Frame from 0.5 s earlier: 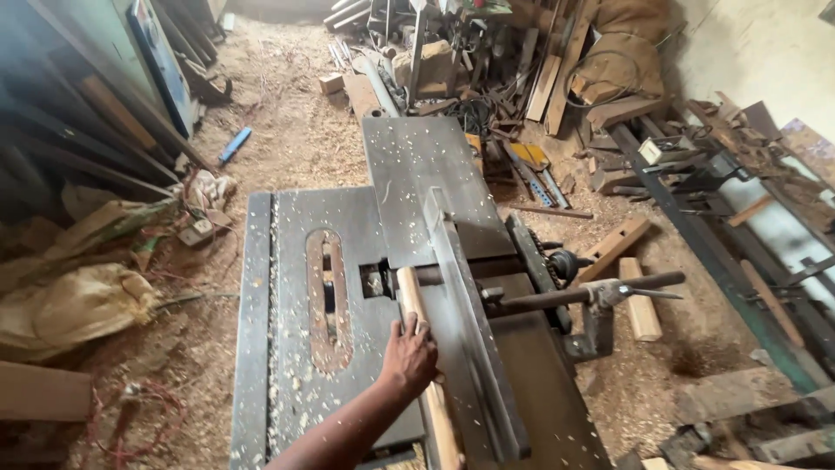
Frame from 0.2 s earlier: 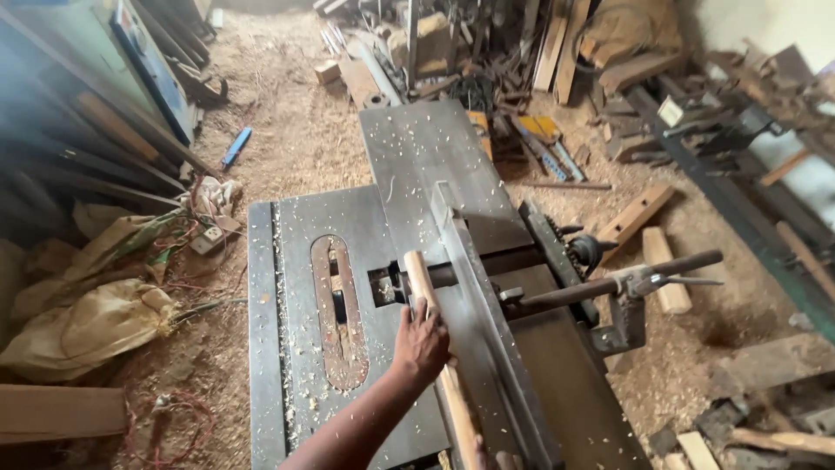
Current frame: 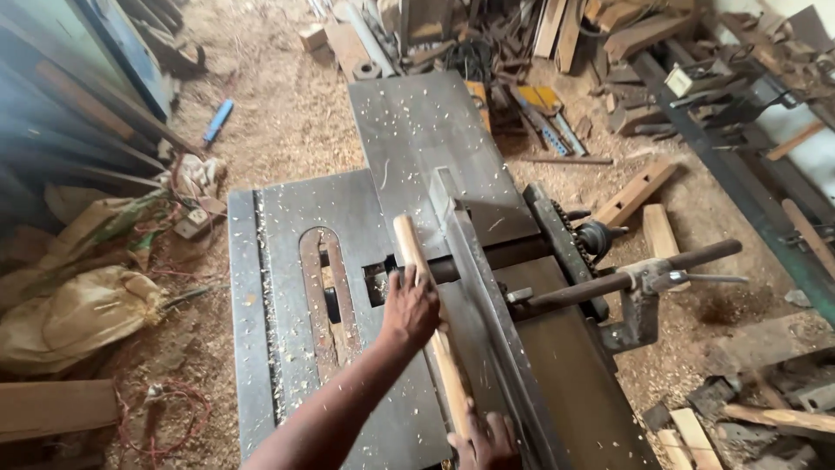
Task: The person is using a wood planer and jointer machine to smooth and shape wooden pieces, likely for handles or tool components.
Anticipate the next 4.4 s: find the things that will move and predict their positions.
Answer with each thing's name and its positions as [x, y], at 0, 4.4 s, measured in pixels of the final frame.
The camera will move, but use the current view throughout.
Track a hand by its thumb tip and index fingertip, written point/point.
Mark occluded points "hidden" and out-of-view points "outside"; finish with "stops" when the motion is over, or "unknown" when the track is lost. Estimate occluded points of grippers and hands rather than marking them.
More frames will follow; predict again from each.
left hand: [449, 332]/[426, 298] [439, 313]/[429, 296]

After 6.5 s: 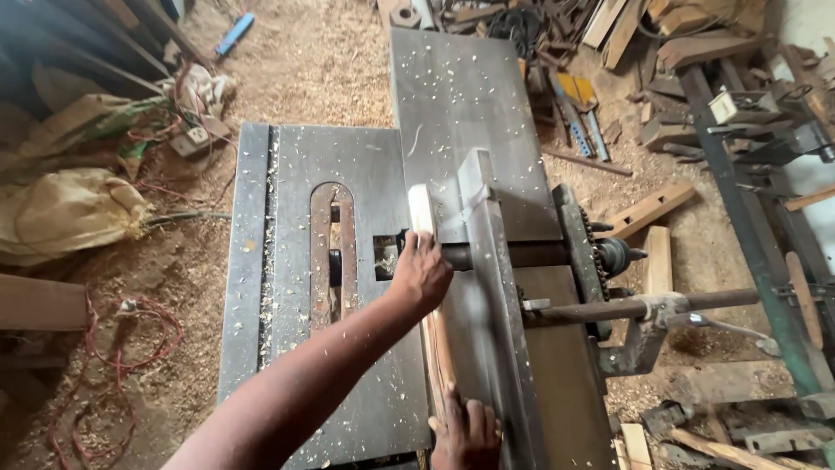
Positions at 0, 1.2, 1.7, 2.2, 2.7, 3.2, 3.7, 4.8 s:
pale wooden handle blank: [432, 313] [418, 377] [442, 415] [440, 307] [408, 287] [449, 385] [435, 293] [455, 392]
left hand: [436, 282]/[427, 272] outside/[427, 461] [448, 458]/[445, 421] [449, 337]/[442, 315] [394, 361]/[394, 330] [463, 434]/[445, 395] [443, 299]/[426, 290] [465, 408]/[458, 379]
right hand: [429, 425]/[448, 386] outside/[451, 441] unknown

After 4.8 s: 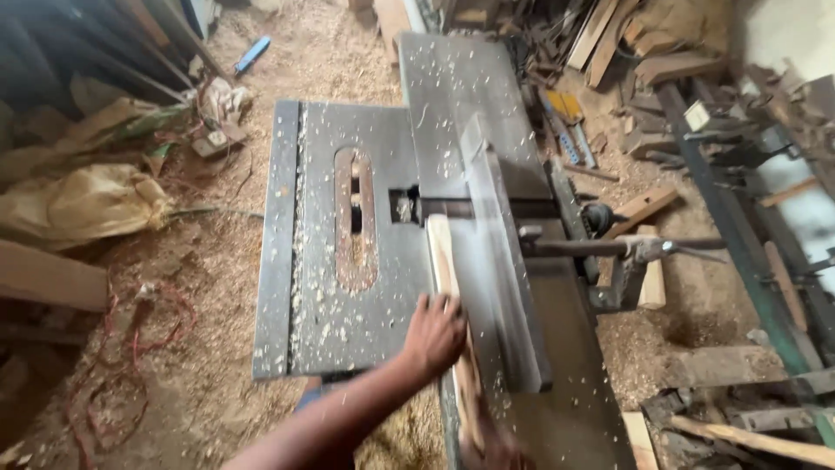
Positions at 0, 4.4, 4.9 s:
pale wooden handle blank: [455, 333] [423, 345] [435, 294]
left hand: [464, 345]/[458, 322] [429, 359]/[426, 349] [453, 318]/[424, 285]

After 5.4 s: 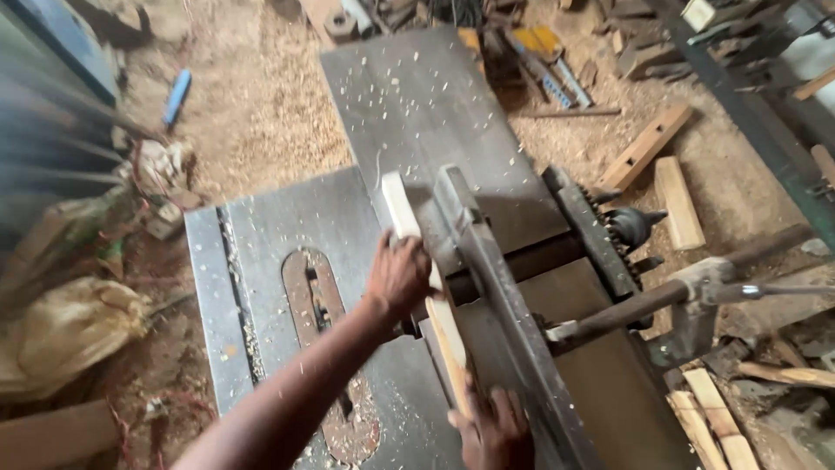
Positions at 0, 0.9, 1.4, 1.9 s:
pale wooden handle blank: [434, 300] [456, 415] [456, 423] [444, 365]
left hand: [444, 302]/[424, 264] outside [467, 420]/[441, 395] [446, 340]/[433, 330]

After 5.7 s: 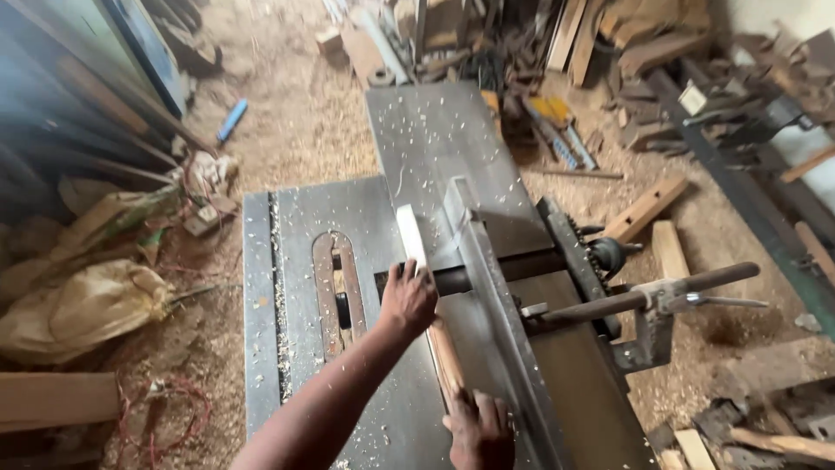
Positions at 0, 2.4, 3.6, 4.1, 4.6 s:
pale wooden handle blank: [434, 320] [439, 328] [446, 411] [443, 391] [448, 353]
left hand: [441, 330]/[424, 291] [445, 334]/[437, 322] outside [466, 424]/[441, 378] [457, 356]/[442, 349]
right hand: [448, 417]/[453, 391] [462, 445]/[475, 416] unknown

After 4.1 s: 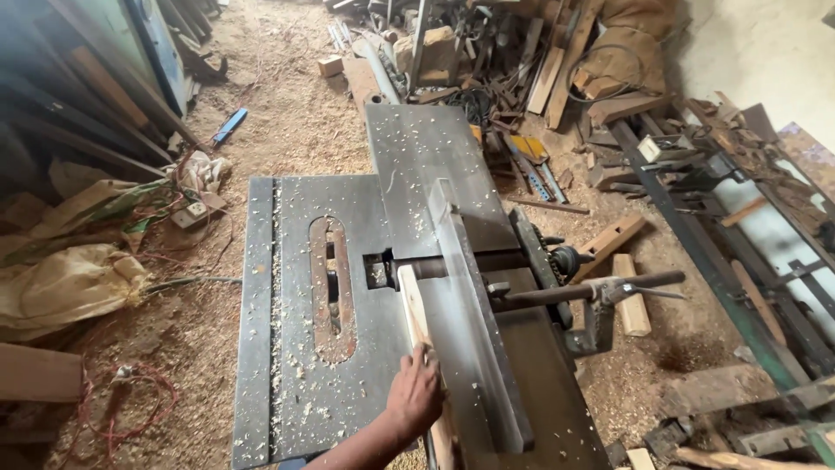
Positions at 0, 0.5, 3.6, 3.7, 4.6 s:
pale wooden handle blank: [428, 369] [434, 337] [446, 338] [447, 348] [436, 329]
left hand: [447, 400]/[426, 358] [442, 339]/[429, 334] [470, 367]/[453, 352] [466, 359]/[452, 352] [445, 345]/[432, 336]

